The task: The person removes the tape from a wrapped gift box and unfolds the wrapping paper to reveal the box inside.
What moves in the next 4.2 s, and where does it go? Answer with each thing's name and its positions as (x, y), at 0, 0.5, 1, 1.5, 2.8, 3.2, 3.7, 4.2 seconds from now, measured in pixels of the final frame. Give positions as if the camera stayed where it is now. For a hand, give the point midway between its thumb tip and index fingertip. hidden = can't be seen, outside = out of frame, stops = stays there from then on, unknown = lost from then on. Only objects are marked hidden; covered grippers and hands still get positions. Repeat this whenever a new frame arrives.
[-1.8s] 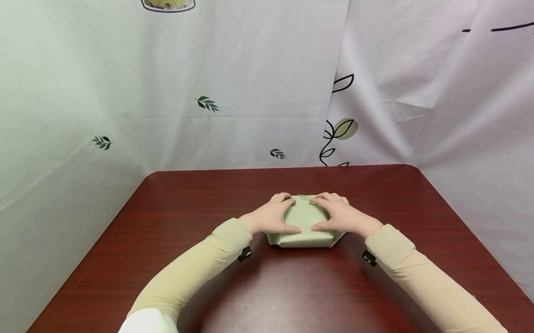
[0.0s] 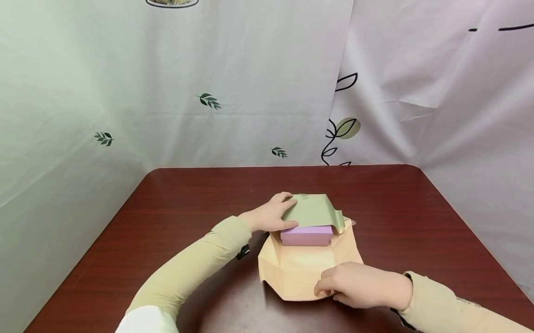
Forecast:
right hand: (329, 299) (330, 321) (321, 298) (321, 235) (325, 219) (321, 230) (321, 234) (324, 202)

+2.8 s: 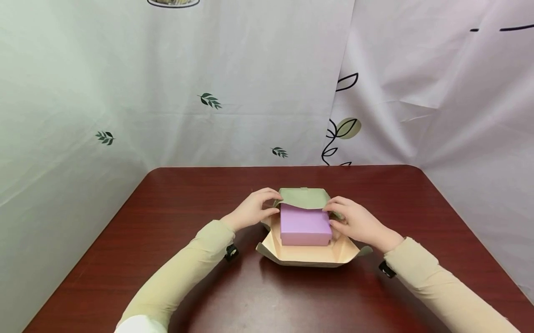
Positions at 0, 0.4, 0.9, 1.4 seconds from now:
left hand: (277, 207) (280, 194) (275, 176) (267, 173)
right hand: (325, 219) (321, 230) (321, 233) (324, 202)

